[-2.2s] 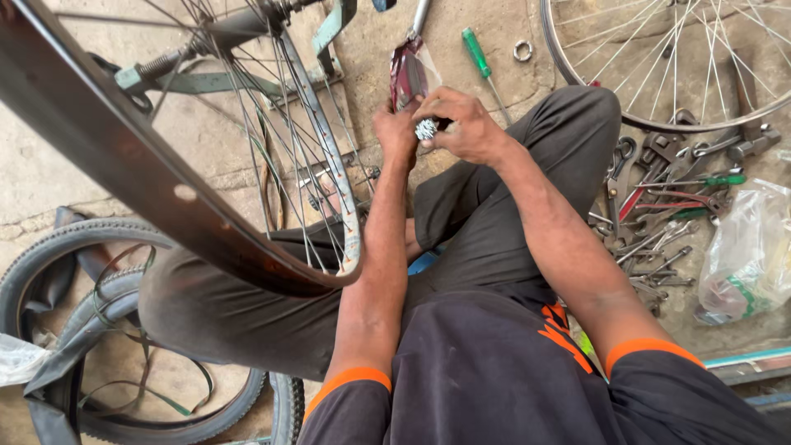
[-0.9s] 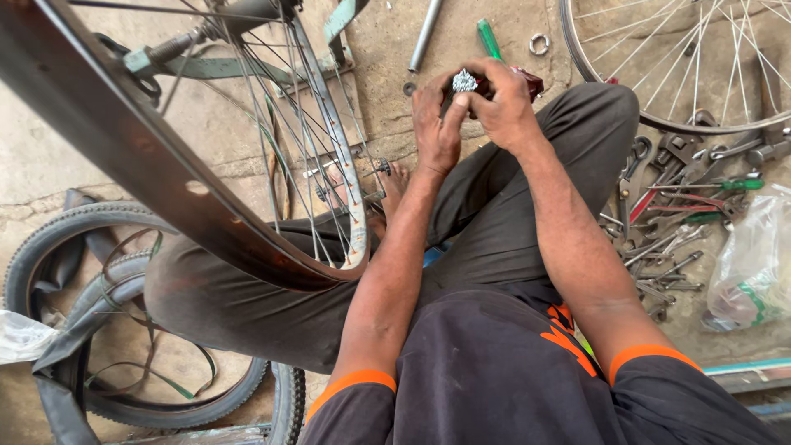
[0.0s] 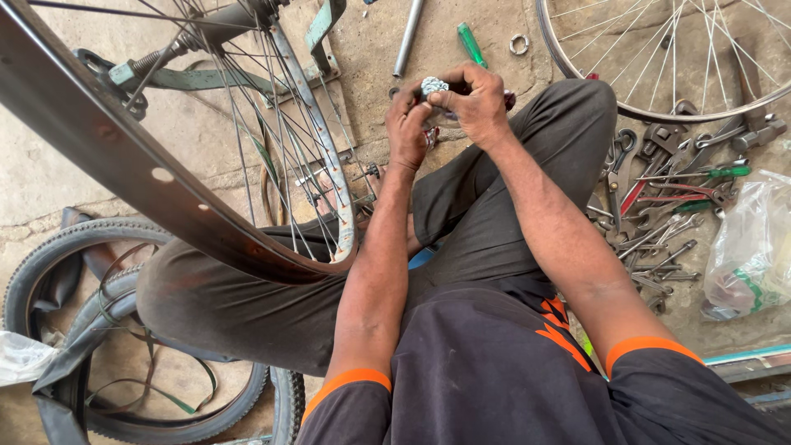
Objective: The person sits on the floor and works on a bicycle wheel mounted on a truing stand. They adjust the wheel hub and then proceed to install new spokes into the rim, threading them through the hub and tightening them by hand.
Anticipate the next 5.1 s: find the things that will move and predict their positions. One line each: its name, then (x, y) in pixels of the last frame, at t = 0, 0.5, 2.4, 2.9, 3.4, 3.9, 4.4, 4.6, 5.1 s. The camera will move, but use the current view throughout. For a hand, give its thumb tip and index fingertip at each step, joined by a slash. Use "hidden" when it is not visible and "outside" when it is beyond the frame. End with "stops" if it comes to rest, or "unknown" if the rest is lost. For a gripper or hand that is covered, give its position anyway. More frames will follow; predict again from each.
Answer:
bundle of spokes in red and white packet: (435, 93) (432, 104) (423, 129) stops
handful of loose silver spokes: hidden hidden hidden outside (456, 72) (429, 63) (398, 122) (387, 165) (440, 42)
left hand: (428, 101)/(429, 84) (417, 82)/(426, 104) (431, 151)/(416, 148) (452, 171)/(438, 156) (388, 143)/(403, 137) (406, 138)/(420, 137) (396, 173)/(384, 150) (402, 192)/(381, 165) (288, 223)/(292, 215)

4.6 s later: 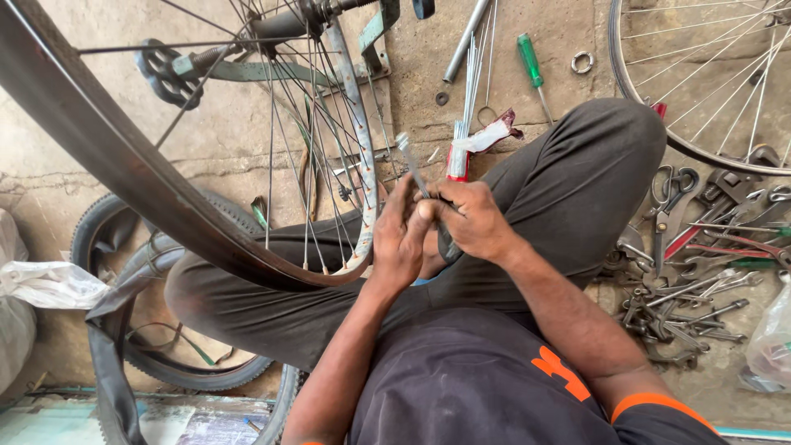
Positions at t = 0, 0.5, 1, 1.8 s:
handful of loose silver spokes: (418, 177) (494, 52) (487, 53) (469, 76)
left hand: (429, 207)/(413, 173) (315, 217)/(322, 207) (295, 194)/(303, 183) (302, 182)/(302, 157)
right hand: (427, 196)/(423, 191) (507, 14)/(490, 20) (491, 30)/(478, 32) (482, 79)/(487, 72)

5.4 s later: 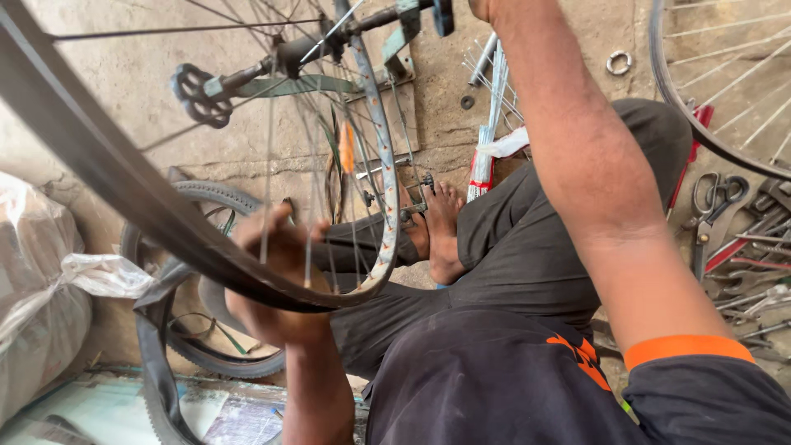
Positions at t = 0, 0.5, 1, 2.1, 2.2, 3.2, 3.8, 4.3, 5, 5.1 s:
bicycle wheel with rusty rim and orange reflector: (303, 52) (298, 64) (303, 61) (315, 47) (319, 54) (313, 54) (312, 56) (313, 51) (318, 52) (319, 52)
single silver spoke: (334, 30) (328, 52) (322, 76) (321, 84) (320, 90) (348, 130) (347, 123) (355, 108) (363, 120) (363, 116)
left hand: (273, 277)/(265, 220) (294, 132)/(288, 116) (259, 140)/(264, 133) (289, 126)/(293, 112) (282, 128)/(288, 113) (360, 166)/(374, 165) (312, 141)/(335, 130) (346, 124)/(363, 119) (363, 127)/(367, 127) (364, 127)/(370, 128)

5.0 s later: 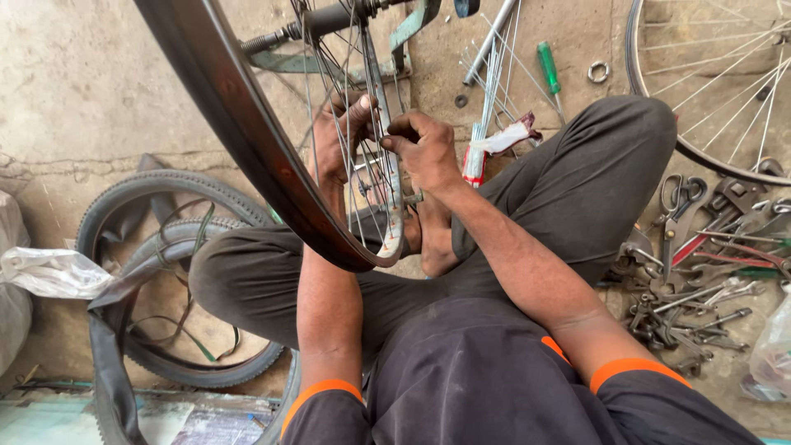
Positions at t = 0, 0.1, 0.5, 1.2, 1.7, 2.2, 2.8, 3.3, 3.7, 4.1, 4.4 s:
bicycle wheel with rusty rim and orange reflector: (326, 22) (328, 23) (323, 31) (307, 50) (301, 58) (306, 44) (327, 41) (322, 34) (321, 34) (367, 31) (367, 31)
single silver spoke: (365, 93) (365, 90) (361, 91) (365, 111) (361, 117) hidden hidden hidden hidden hidden hidden
single silver spoke: hidden hidden hidden hidden hidden hidden hidden (487, 47) (443, 109) (345, 247) (294, 332)
left hand: (366, 97)/(368, 100) (367, 97)/(371, 102) (358, 98)/(363, 94) (351, 144)/(366, 154) (365, 154)/(371, 154) (360, 168)/(363, 164) (358, 163)/(356, 158) (353, 163)/(352, 157) (347, 163)/(344, 158) (345, 334)/(315, 292) (234, 375)/(231, 331)
right hand: (387, 139)/(387, 130) (387, 137)/(389, 129) (379, 141)/(380, 126) (383, 134)/(385, 130) (374, 152)/(378, 146) (496, 55)/(503, 55) (471, 92)/(478, 86) (491, 45)/(487, 51) unknown

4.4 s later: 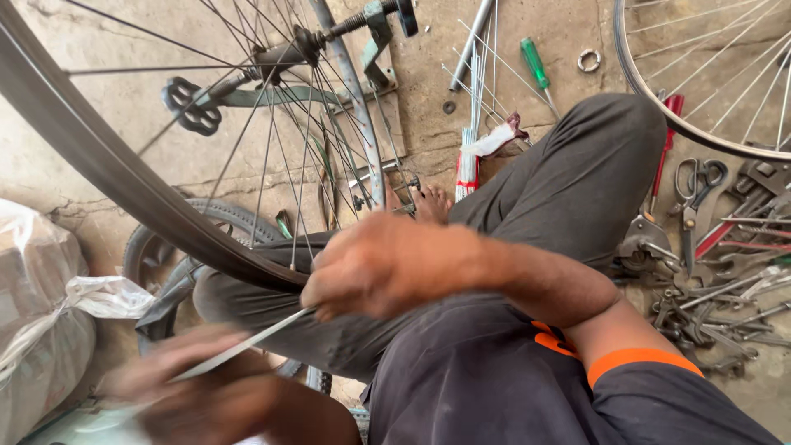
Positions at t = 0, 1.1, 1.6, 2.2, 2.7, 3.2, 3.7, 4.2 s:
bicycle wheel with rusty rim and orange reflector: (282, 58) (271, 47) stops
single silver spoke: (241, 346) (190, 80) (192, 68) (179, 72) (166, 75) (167, 69) (170, 66) (182, 68)
left hand: (183, 388)/(184, 348) (105, 114)/(104, 103) (112, 75)/(121, 77) (96, 86)/(114, 89) (64, 87)/(87, 95) (80, 78)/(98, 84) (81, 79)/(105, 81) (98, 84)/(95, 83)
right hand: (332, 320)/(317, 303) (340, 194)/(348, 183) stops

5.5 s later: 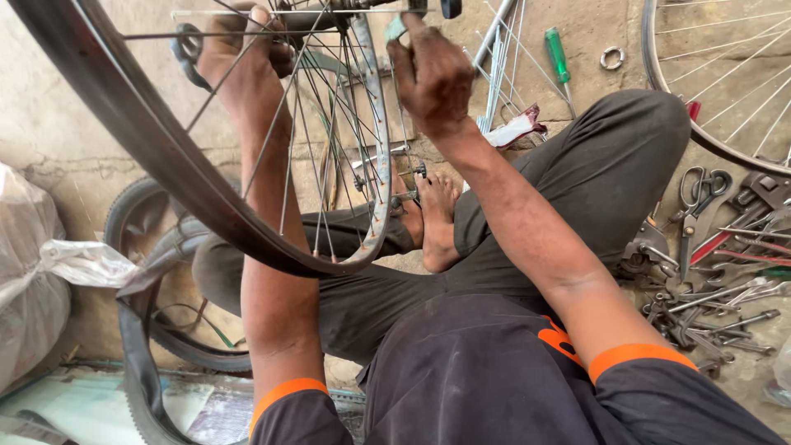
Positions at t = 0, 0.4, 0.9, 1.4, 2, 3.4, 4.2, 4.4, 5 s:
bicycle wheel with rusty rim and orange reflector: (303, 19) (292, 33) (295, 40) (301, 31) (307, 29) (317, 47) (327, 67) (328, 70) (329, 73)
single silver spoke: (290, 12) (377, 21) (425, 29) (414, 34) (381, 101) (374, 96) stops
left hand: (258, 8)/(257, 9) (291, 173)/(303, 155) (327, 175)/(318, 158) (338, 181)/(341, 172) (353, 177)/(361, 172) (388, 127)/(377, 128) (383, 119)/(379, 131) (381, 117)/(378, 129) (380, 116)/(376, 115)
right hand: (391, 42)/(401, 17) (397, 32)/(395, 10) (499, 44)/(492, 68) (500, 78)/(508, 76) (426, 181)/(416, 178) (384, 168)/(379, 160) (387, 155)/(385, 153) stops

